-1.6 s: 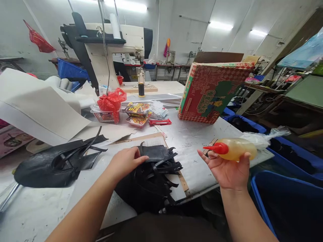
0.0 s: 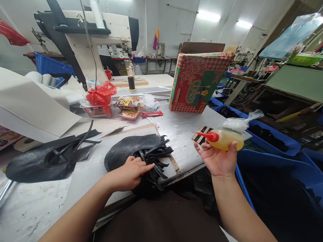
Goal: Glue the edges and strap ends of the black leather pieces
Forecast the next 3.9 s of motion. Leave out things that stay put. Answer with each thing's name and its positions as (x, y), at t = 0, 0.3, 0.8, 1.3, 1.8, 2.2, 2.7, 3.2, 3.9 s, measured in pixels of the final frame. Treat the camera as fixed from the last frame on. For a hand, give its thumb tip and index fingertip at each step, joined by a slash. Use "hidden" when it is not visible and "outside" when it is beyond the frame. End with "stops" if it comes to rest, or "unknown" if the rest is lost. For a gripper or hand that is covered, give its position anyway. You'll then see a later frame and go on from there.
glue bottle with red nozzle: (225, 140) (224, 141) (204, 132) (189, 123) (178, 126) (180, 119) (178, 119) (183, 124) (205, 128)
left hand: (136, 176)/(156, 167) (141, 175)/(154, 166) (149, 146)/(150, 138) (145, 138)/(145, 137) (147, 136)/(145, 136) (148, 138)/(146, 138) (148, 138)/(147, 138) (149, 138)/(148, 138) (128, 141)/(128, 135)
right hand: (238, 141)/(219, 133) (239, 142)/(219, 134) (215, 132)/(199, 127) (189, 127)/(189, 116) (182, 126)/(177, 122) (176, 125)/(178, 117) (174, 123)/(176, 117) (178, 128)/(179, 121) (201, 131)/(202, 126)

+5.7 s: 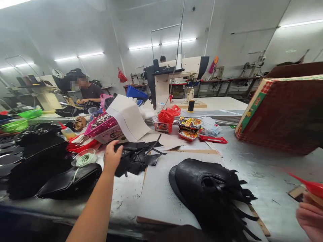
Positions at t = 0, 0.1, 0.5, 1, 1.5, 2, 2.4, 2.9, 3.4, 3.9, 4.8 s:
glue bottle with red nozzle: hidden outside outside outside outside outside outside outside (304, 162) (238, 150) (240, 138)
black leather shoe upper with straps: (209, 190) (209, 190) (206, 178) (213, 179) (213, 182) (213, 182) (214, 183) (214, 184) (202, 182) (206, 178) (207, 181)
left hand: (121, 146)/(119, 141) (156, 160)/(157, 157) (211, 213)/(224, 197) (220, 197)/(225, 203) (235, 188)/(232, 191) (237, 190)/(229, 191) (238, 189)/(230, 191) (234, 187)/(229, 190) (200, 151)/(195, 147) (206, 149)/(202, 151) (211, 156)/(210, 156)

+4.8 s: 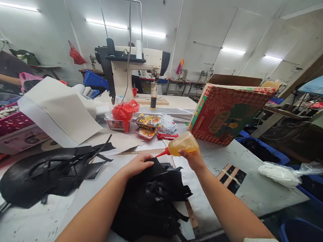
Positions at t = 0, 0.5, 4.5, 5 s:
black leather shoe upper with straps: (149, 196) (151, 195) outside outside
left hand: (156, 165)/(157, 165) (157, 164)/(157, 164) outside/(12, 191) outside/(4, 190)

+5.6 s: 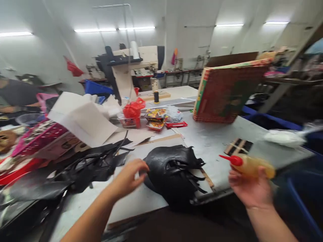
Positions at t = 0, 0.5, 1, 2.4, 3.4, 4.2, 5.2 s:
glue bottle with red nozzle: (252, 167) (259, 168) (225, 150) (240, 168) (242, 170) (205, 136) (190, 130)
black leather shoe upper with straps: (173, 171) (169, 164) (166, 162) (170, 167) (171, 167) (166, 175) (166, 176)
left hand: (141, 173)/(145, 171) (182, 185)/(182, 186) (184, 174)/(185, 176) (191, 170)/(188, 170) (185, 170)/(185, 171) (163, 153)/(160, 146) (163, 155)/(161, 150)
right hand: (261, 169)/(246, 159) (273, 171)/(251, 160) (236, 149)/(218, 146) (233, 172)/(230, 163) (244, 174)/(237, 163) (209, 135)/(199, 135) (189, 134)/(188, 127)

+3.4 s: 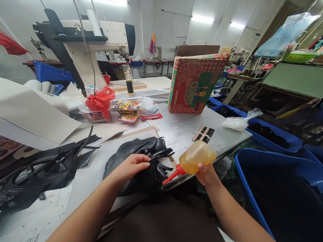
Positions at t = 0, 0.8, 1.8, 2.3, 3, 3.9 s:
glue bottle with red nozzle: (196, 158) (169, 130) (157, 125) (154, 126) (156, 128) (185, 126)
black leather shoe upper with straps: (137, 165) (137, 172) stops
left hand: (149, 166)/(150, 166) (132, 151)/(129, 143) (132, 152)/(130, 148) (131, 148)/(132, 146) (131, 147)/(131, 144) (126, 142)/(125, 139)
right hand: (197, 162)/(193, 152) (172, 128)/(164, 129) (154, 128)/(155, 122) (150, 131)/(152, 123) (152, 133)/(155, 127) (187, 127)/(182, 125)

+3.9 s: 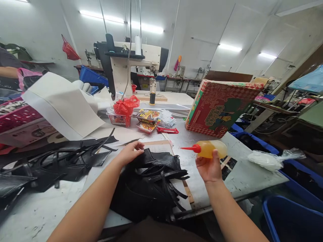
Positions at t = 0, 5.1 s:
glue bottle with red nozzle: (211, 149) (221, 184)
black leather shoe upper with straps: (146, 183) (79, 170)
left hand: (145, 150)/(144, 147) (81, 159)/(86, 157)
right hand: (214, 151)/(206, 146) (225, 180)/(213, 175)

